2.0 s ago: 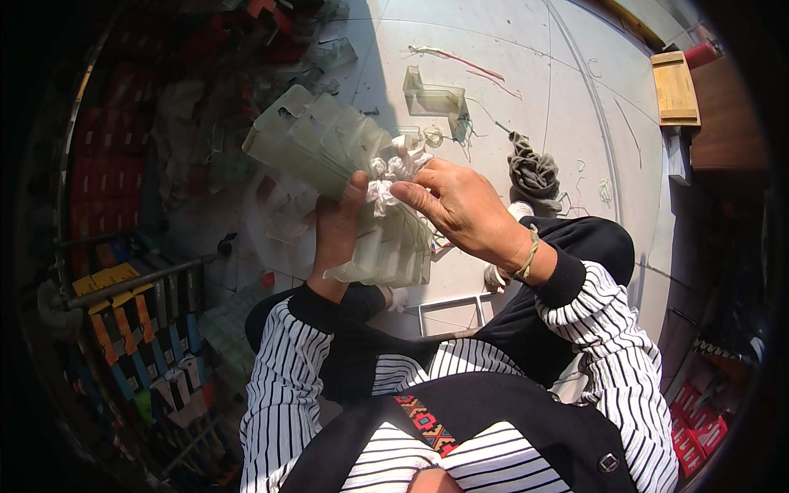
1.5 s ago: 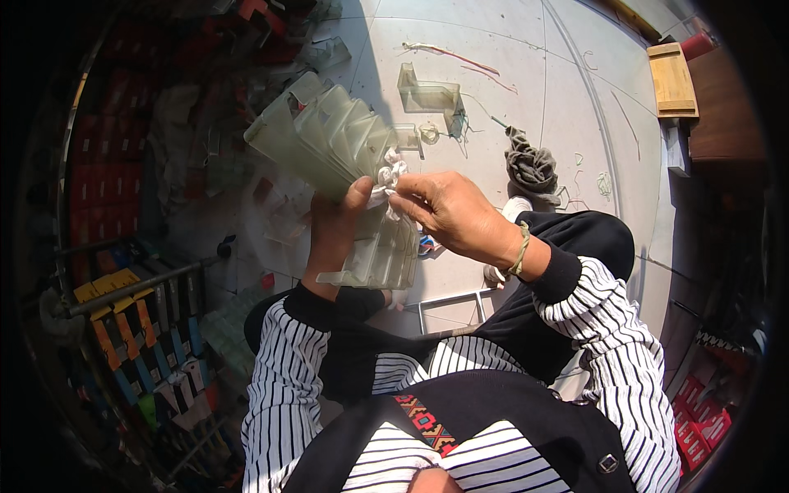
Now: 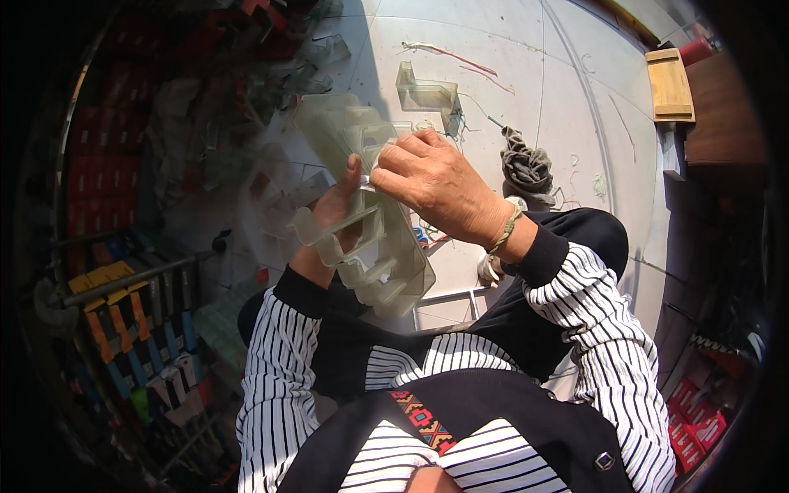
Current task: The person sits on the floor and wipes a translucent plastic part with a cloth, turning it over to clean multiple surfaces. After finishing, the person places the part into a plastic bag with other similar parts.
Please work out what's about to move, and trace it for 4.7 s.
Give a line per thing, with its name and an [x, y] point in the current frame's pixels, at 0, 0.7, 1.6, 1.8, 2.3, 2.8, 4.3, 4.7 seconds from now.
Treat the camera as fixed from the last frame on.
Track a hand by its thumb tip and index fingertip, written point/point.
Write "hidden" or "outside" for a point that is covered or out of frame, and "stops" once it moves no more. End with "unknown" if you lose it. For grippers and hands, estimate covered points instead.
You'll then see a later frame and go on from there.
stack of translucent plastic stands: [361, 207] [336, 187] [341, 168] [342, 170] [355, 182] [305, 208] [350, 183] [374, 177]
white cloth strip: [369, 181] [361, 164] [350, 186] [351, 197] [355, 148] [344, 176] [366, 183] [395, 179]
left hand: [345, 154]/[386, 156] [264, 166]/[335, 150] [338, 160]/[339, 155] [327, 159]/[338, 152] [280, 163]/[341, 149] [233, 177]/[306, 161] [323, 164]/[355, 155] [338, 172]/[353, 162]
right hand: [392, 187]/[380, 178] [412, 159]/[415, 166] [374, 245]/[381, 237] [384, 299]/[380, 287] [412, 147]/[407, 133] [421, 143]/[430, 162] [361, 197]/[366, 188] [391, 187]/[383, 188]

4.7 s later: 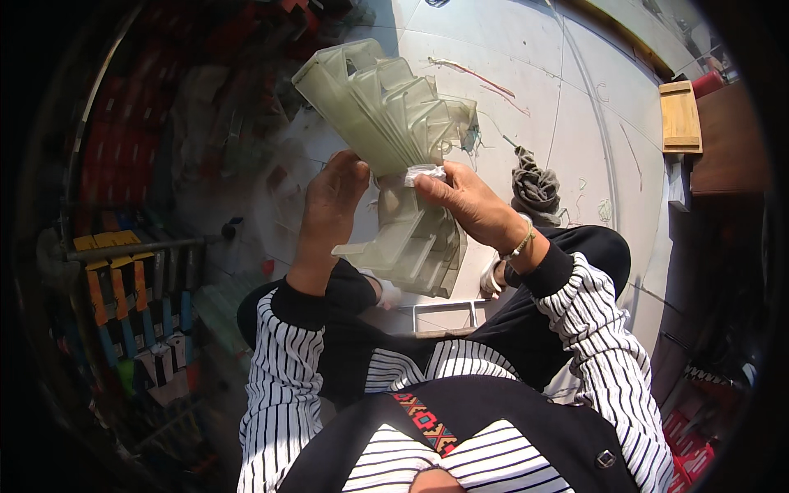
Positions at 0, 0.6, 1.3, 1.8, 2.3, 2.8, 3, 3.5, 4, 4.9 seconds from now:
stack of translucent plastic stands: [397, 173] [414, 172] [463, 168] [440, 172] [404, 197] [401, 191] [409, 213] [410, 233] [429, 236] [376, 228]
white cloth strip: [417, 176] [427, 178] [426, 177] [400, 184] [401, 186] [389, 201] [370, 215] [328, 169] [172, 238] [263, 216]
left hand: [366, 162]/[378, 158] [384, 193]/[387, 198] [396, 219]/[390, 231] [376, 178]/[375, 172] [384, 192]/[380, 182] [352, 204]/[337, 197] [363, 220]/[352, 220] [234, 135]/[230, 145] [116, 273]/[125, 273] [209, 248]/[210, 252]
right hand: [415, 181]/[403, 185] [443, 177]/[416, 182] [508, 148]/[435, 195] [479, 149]/[417, 179] [433, 187]/[394, 180] [400, 206]/[413, 175] [400, 229]/[425, 190] [422, 249]/[419, 210] [431, 256]/[439, 230] [384, 231]/[386, 223]

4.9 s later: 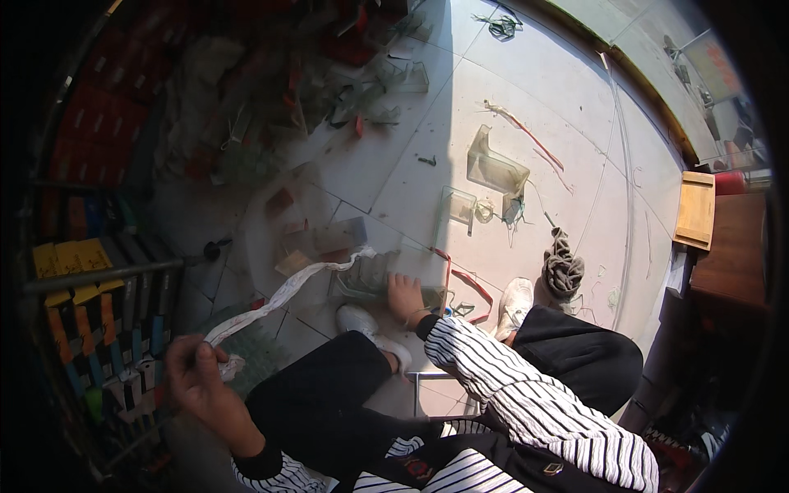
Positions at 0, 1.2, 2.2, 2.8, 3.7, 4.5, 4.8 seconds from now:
white cloth strip: [277, 299] [664, 223] hidden hidden hidden hidden hidden
translucent plastic stand: [408, 78] [408, 78] [408, 78] [408, 78] [412, 90] [402, 141] [402, 141]
translucent plastic stand: [376, 108] [376, 108] [376, 108] [376, 108] [376, 108] [376, 108] [373, 162]
left hand: [203, 343]/[203, 342] outside [465, 398]/[482, 305] [487, 203]/[482, 197] [401, 231]/[373, 195] [399, 251]/[386, 236] [410, 178]/[393, 165]
right hand: [390, 288]/[392, 278] [686, 217]/[691, 197] [477, 375]/[469, 296] [462, 164]/[463, 155] [403, 110]/[398, 109] [408, 59]/[393, 34] [413, 77]/[401, 60]

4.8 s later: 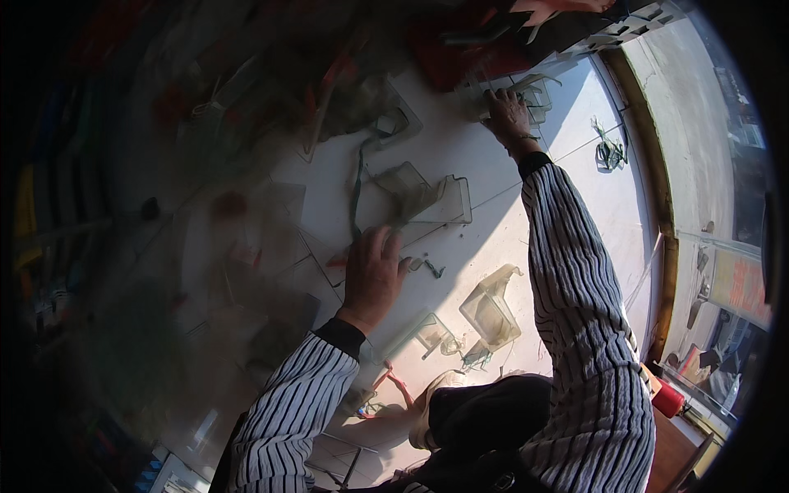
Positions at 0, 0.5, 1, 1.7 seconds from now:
translucent plastic stand: [422, 197] [406, 219] [290, 274] [290, 274]
translucent plastic stand: [376, 259] [373, 287] [277, 333] [277, 333]
translucent plastic stand with green string: [524, 99] [473, 153] [375, 252] [375, 252]
left hand: [405, 260]/[396, 236] [386, 258]/[379, 244] [264, 342]/[257, 330] [276, 173]/[257, 146]
right hand: [484, 122]/[485, 94] [477, 151]/[473, 143] [362, 212]/[353, 192] [384, 127]/[379, 123]

